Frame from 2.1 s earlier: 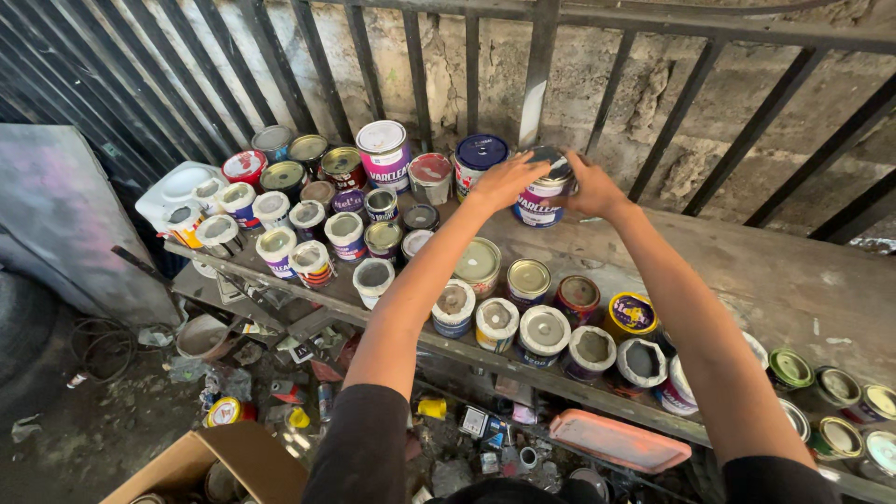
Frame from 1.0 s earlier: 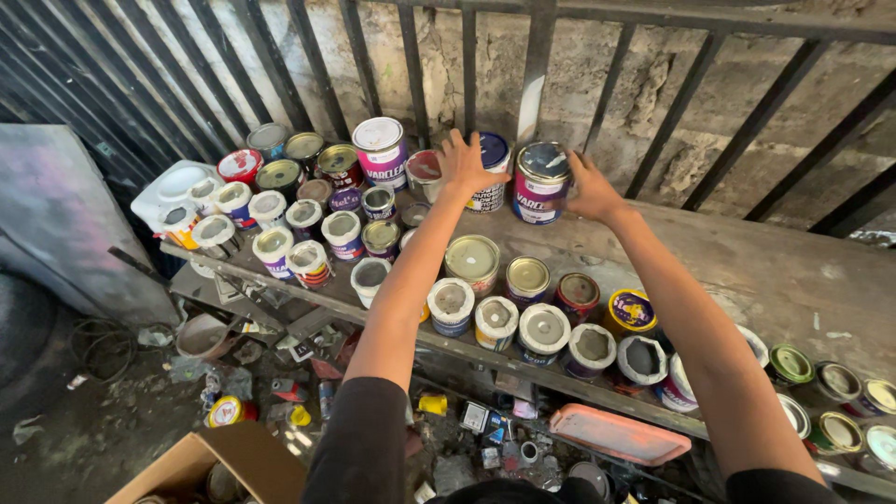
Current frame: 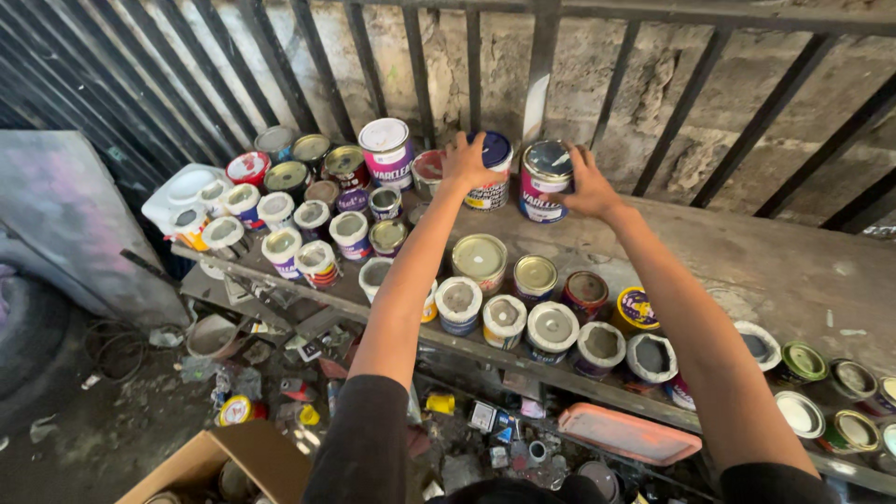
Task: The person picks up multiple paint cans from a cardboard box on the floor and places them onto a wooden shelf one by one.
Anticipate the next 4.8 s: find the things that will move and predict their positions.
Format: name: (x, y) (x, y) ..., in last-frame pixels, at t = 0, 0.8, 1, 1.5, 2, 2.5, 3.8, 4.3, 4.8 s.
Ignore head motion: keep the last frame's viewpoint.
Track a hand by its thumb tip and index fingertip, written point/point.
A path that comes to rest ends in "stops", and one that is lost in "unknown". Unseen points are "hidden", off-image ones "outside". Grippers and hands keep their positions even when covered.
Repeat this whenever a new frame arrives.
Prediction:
pink and purple Varclear can with dark lid: (546, 182) (565, 177) stops
white and red paint can with navy lid: (487, 171) (505, 162) stops
left hand: (505, 180)/(483, 132) (327, 217)/(304, 184) (192, 281)/(157, 251) outside outside outside outside outside (81, 501)/(103, 477)
right hand: (543, 202)/(566, 139) (368, 230)/(378, 156) (244, 285)/(254, 222) (120, 492)/(115, 443) outside outside/(150, 502) outside/(163, 491) outside/(123, 491) outside/(85, 468)

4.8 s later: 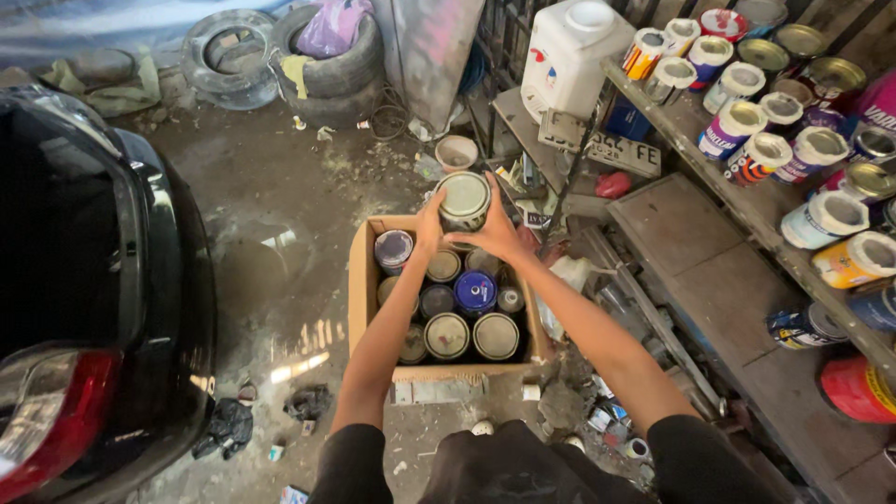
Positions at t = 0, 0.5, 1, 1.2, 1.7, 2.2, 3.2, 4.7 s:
black paint can with gold lid: (463, 203) (491, 161) (746, 122) outside outside outside outside outside
left hand: (441, 192)/(451, 188) (464, 140)/(472, 142) (730, 68)/(715, 81) outside/(882, 71) outside outside outside outside
right hand: (449, 236)/(489, 171) (474, 192)/(509, 139) (713, 150)/(801, 84) outside outside outside outside outside

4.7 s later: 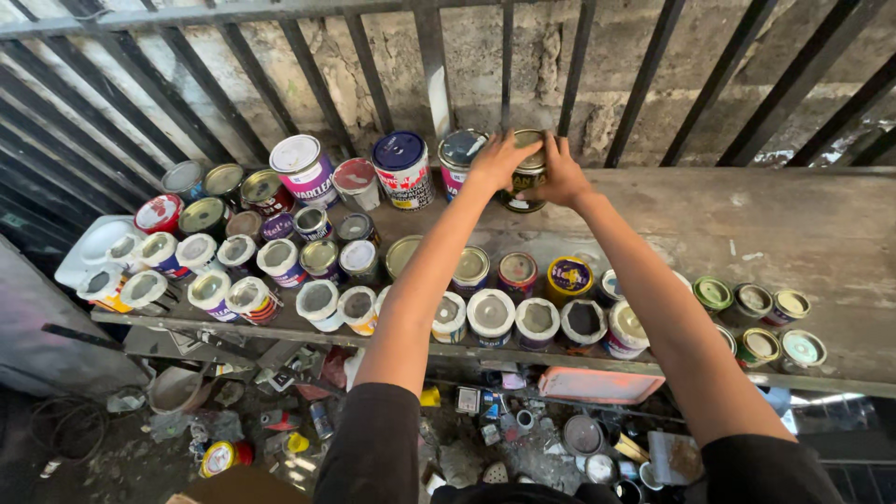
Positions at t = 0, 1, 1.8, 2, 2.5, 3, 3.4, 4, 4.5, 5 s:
left hand: (507, 190)/(540, 140) (465, 194)/(484, 134) (521, 190)/(540, 126) (521, 186)/(541, 125) (511, 174)/(520, 123) (304, 235)/(281, 208) (153, 499)/(124, 483) outside outside outside
right hand: (521, 200)/(550, 128) (522, 201)/(549, 129) (524, 192)/(545, 136) (523, 190)/(544, 137) (516, 188)/(539, 135) (332, 265)/(330, 214) (184, 490)/(177, 470) outside outside outside

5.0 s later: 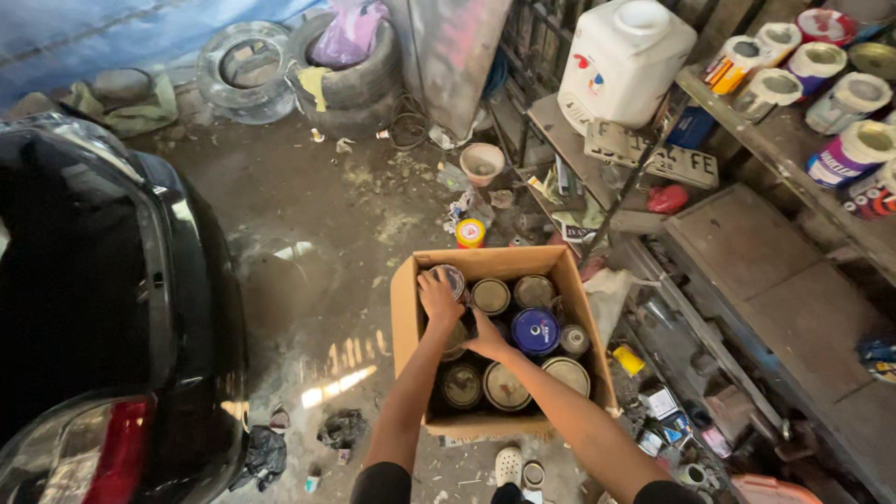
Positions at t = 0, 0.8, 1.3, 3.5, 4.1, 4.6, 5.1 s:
navy and red paint can with gray lid: (447, 287) (490, 301) (551, 296) outside outside outside outside
left hand: (458, 306)/(436, 268) (507, 326)/(470, 277) (574, 328)/(542, 261) outside outside outside outside
right hand: (456, 343)/(471, 298) (481, 333)/(511, 281) (537, 327)/(588, 279) outside outside outside outside

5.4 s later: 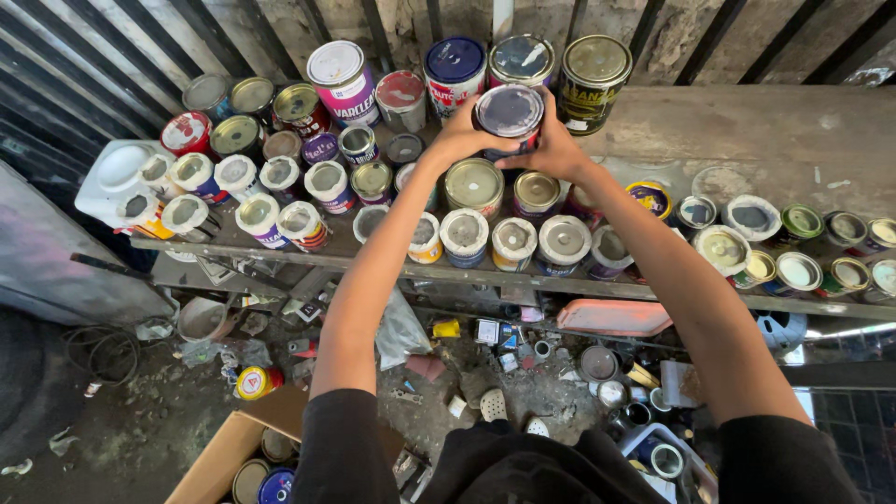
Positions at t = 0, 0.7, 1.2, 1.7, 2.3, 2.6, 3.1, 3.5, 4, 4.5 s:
navy and red paint can with gray lid: (508, 123) (496, 121) (476, 122) (485, 120) (480, 117) (468, 120) (448, 120) (444, 120) (456, 117) (450, 122)
left hand: (513, 144)/(501, 101) (499, 142)/(487, 93) (471, 163)/(442, 100) (491, 206)/(454, 140) (498, 201)/(456, 138) (502, 204)/(455, 139) (502, 201)/(450, 142) (448, 161)/(430, 150) (478, 135)/(434, 75) (472, 136)/(421, 81)
right hand: (499, 165)/(534, 79) (498, 158)/(522, 82) (475, 162)/(503, 81) (475, 149)/(510, 91) (469, 146)/(506, 88) (464, 148)/(492, 83) (443, 151)/(468, 82) (469, 173)/(492, 111) (461, 204)/(497, 177) (468, 203)/(503, 179)

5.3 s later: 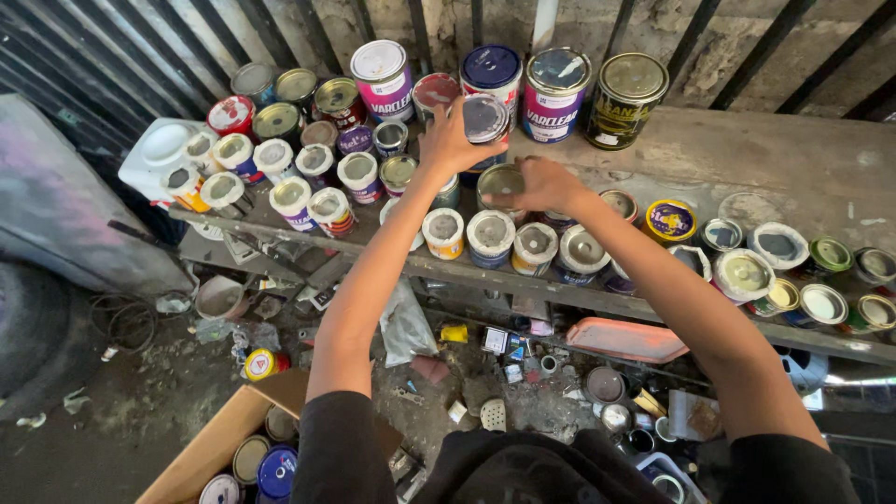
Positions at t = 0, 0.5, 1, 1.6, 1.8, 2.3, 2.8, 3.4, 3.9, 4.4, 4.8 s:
paint can with bright blue printed lid: (277, 472) (277, 472) (277, 472) (277, 472) (277, 472) (259, 480) (257, 475) outside (183, 400) (424, 172) (615, 118)
left hand: (503, 150)/(461, 96) (473, 143)/(442, 110) (293, 252)/(261, 239) (198, 482)/(172, 485) (236, 498)/(211, 491) (294, 487)/(244, 463) (294, 480)/(239, 463) (219, 479)/(144, 484) (246, 391)/(167, 378) (458, 213)/(367, 146) (620, 171)/(563, 83)
right hand: (489, 202)/(520, 178) (509, 115)/(536, 112) (330, 248)/(330, 218) (207, 451)/(206, 425) (221, 493)/(224, 463) (283, 488)/(245, 450) (284, 486)/(251, 442) outside/(141, 455) (193, 438)/(215, 333) (400, 214)/(455, 131) (583, 154)/(688, 63)

